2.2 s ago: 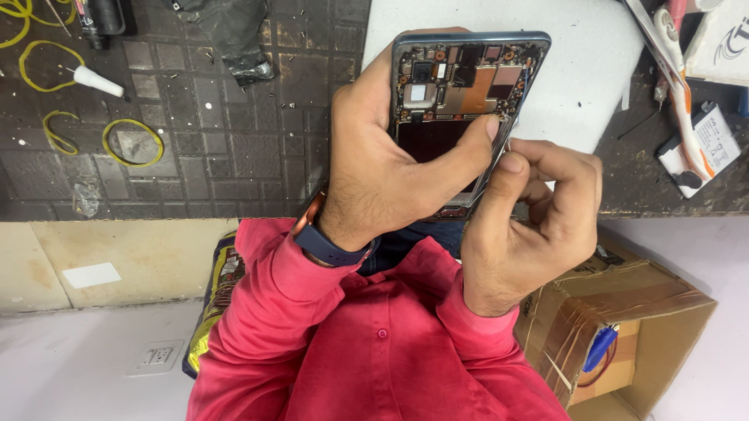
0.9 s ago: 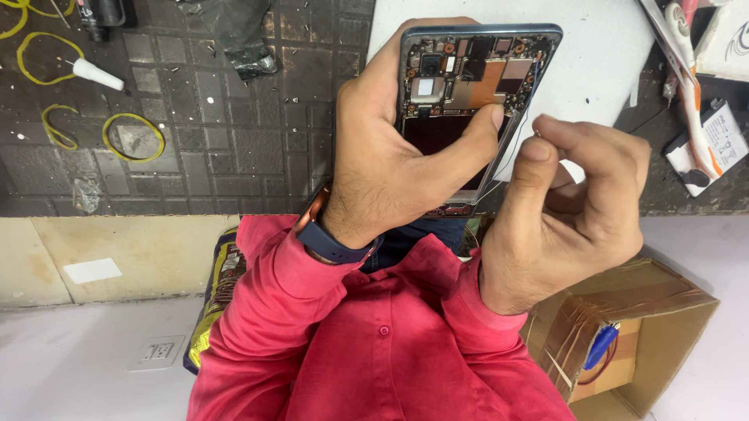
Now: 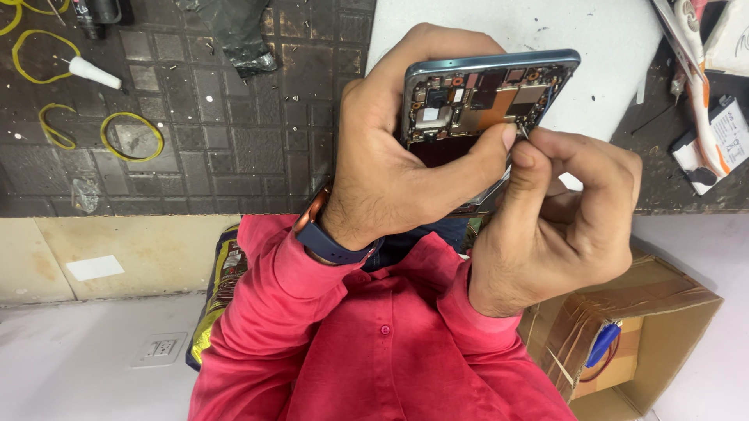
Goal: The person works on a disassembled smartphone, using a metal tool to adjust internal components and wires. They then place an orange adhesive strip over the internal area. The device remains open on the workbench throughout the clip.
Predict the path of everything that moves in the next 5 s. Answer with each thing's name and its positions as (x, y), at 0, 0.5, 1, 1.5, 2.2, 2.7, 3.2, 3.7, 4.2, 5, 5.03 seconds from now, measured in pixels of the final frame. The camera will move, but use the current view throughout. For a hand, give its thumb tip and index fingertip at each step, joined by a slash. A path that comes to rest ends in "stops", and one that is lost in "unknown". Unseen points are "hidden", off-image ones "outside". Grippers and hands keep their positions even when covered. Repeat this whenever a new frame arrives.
opened blue smartphone: (477, 126) (475, 130) (468, 129) (461, 129) (460, 150) (461, 149) (459, 149) (456, 151) (457, 151) (462, 141) (462, 141)
left hand: (505, 128)/(488, 76) (503, 131)/(488, 76) (507, 125)/(484, 73) (504, 126)/(478, 70) (495, 149)/(479, 91) (499, 153)/(477, 98) (499, 154)/(478, 98) (496, 156)/(475, 99) (497, 155)/(476, 97) (499, 146)/(481, 85) (499, 146)/(481, 85)
right hand: (529, 128)/(543, 143) (521, 131)/(541, 141) (510, 134)/(531, 141) (515, 132)/(538, 137) (519, 142)/(536, 160) (521, 152)/(534, 161) (525, 155)/(534, 160) (521, 155)/(529, 160) (523, 153)/(531, 159) (526, 146)/(536, 155) (525, 146)/(535, 155)

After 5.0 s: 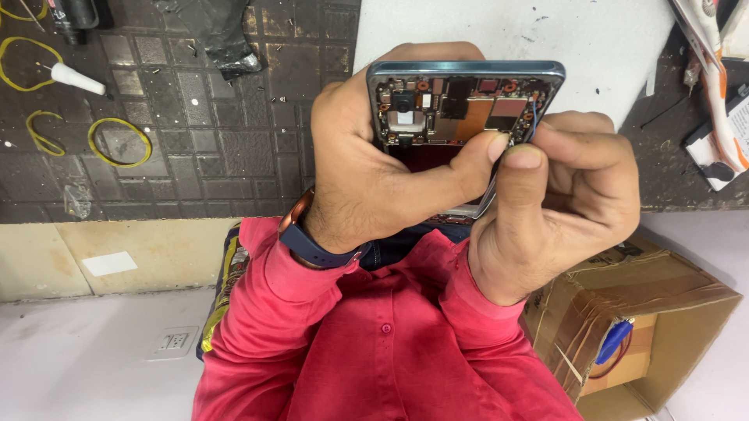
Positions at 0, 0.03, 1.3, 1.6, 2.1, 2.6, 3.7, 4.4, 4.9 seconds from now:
left hand: (495, 144)/(476, 79) (494, 144)/(475, 79) (492, 149)/(471, 84) (490, 143)/(470, 79) (492, 144)/(469, 79) (491, 146)/(479, 89) (494, 155)/(492, 124) (499, 159)/(494, 114) (495, 156)/(487, 106)
right hand: (523, 144)/(535, 152) (522, 143)/(534, 152) (522, 146)/(536, 154) (517, 139)/(555, 152) (514, 150)/(553, 151) (518, 139)/(556, 157) (528, 147)/(541, 162) stops

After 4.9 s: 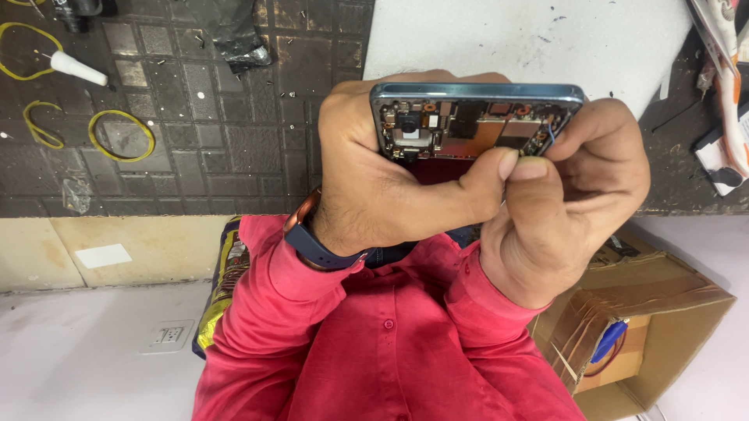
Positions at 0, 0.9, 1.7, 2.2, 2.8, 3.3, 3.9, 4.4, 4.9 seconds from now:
left hand: (503, 162)/(496, 110) (505, 160)/(493, 113) (508, 157)/(494, 106) (510, 176)/(492, 117) (505, 182)/(501, 130) (506, 181)/(497, 124) (499, 166)/(495, 110) (498, 165)/(499, 120) (501, 161)/(490, 124)
right hand: (536, 154)/(549, 166) (534, 155)/(544, 163) (525, 155)/(548, 159) (526, 169)/(549, 176) (525, 173)/(552, 178) (523, 178)/(550, 183) (542, 157)/(551, 162) (550, 150)/(550, 160) (551, 151)/(553, 159)

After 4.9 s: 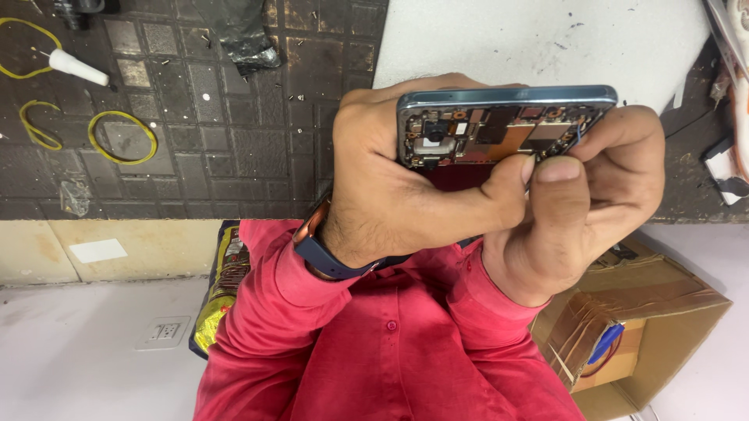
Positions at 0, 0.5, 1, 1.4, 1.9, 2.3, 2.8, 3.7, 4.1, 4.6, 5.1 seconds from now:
opened blue smartphone: (491, 152) (484, 151) (480, 156) (480, 153) (474, 155) (476, 157) (467, 151) (429, 132) (442, 119) (478, 139) (483, 108)
left hand: (518, 168)/(508, 130) (525, 168)/(502, 137) (524, 172)/(503, 147) (520, 172)/(510, 127) (521, 171)/(507, 141) (523, 174)/(510, 142) (514, 163)/(504, 132) (494, 117)/(479, 95) (504, 98)/(479, 110) (526, 137)/(530, 109) (445, 132)/(416, 153)
right hand: (569, 158)/(569, 166) (566, 159)/(563, 166) (563, 161)/(561, 170) (558, 156)/(557, 167) (554, 158)/(554, 171) (554, 156)/(556, 173) (548, 151)/(552, 165) (593, 199)/(587, 197) (582, 223)/(586, 222) (582, 229)/(585, 206) (634, 113)/(647, 104)

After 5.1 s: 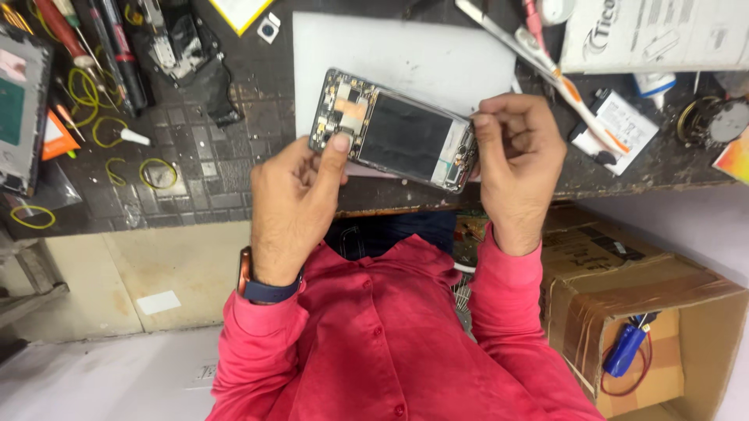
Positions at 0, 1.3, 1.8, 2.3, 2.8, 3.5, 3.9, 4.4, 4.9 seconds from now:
orange flex cable strip: hidden (454, 3) (454, 3) (454, 3) (454, 3) (456, 7) (442, 148) (424, 202) (422, 207)
left hand: (342, 138)/(342, 160) (337, 130)/(312, 196) (496, 397)/(423, 372) (582, 415)/(537, 383) (513, 324)/(474, 300) (363, 246)/(323, 269) (342, 219)/(319, 183) (369, 193)/(372, 191) (363, 195)/(368, 194)
right hand: (483, 116)/(490, 109) (475, 79)/(485, 72) (482, 82)/(489, 79) (479, 68)/(484, 66) (485, 71)/(492, 68) (453, 7)/outside (441, 157)/(449, 142) (440, 234)/(461, 188) (461, 226)/(490, 197)

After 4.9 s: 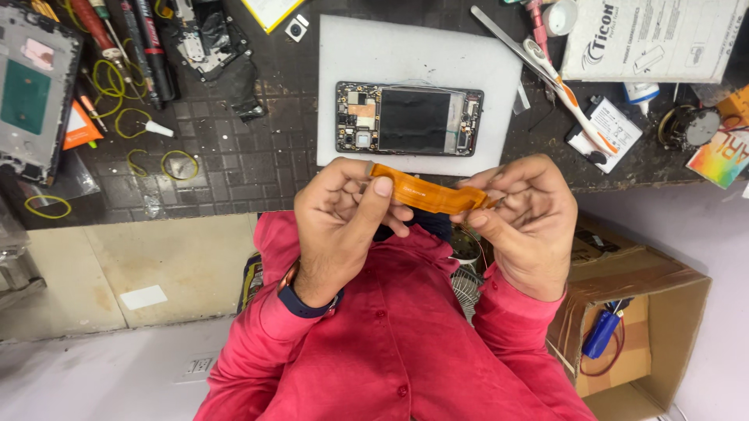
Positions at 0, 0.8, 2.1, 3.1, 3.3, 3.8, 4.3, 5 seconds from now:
orange flex cable strip: (431, 195) (424, 211) (418, 190) (418, 187) (418, 188) (419, 179) (430, 176) (425, 113)
left hand: (380, 183)/(385, 181) (393, 205)/(389, 201) (392, 191)/(382, 160) (392, 187)/(380, 159) (391, 188)/(380, 161) (389, 180)/(373, 154) (394, 178)/(376, 147) (356, 130)/(358, 105)
right hand: (474, 211)/(501, 182) (473, 204)/(483, 192) (460, 191)/(474, 171) (457, 188)/(468, 167) (457, 188)/(469, 168) (459, 184)/(468, 165) (473, 175)/(480, 160) (473, 102)/(470, 91)

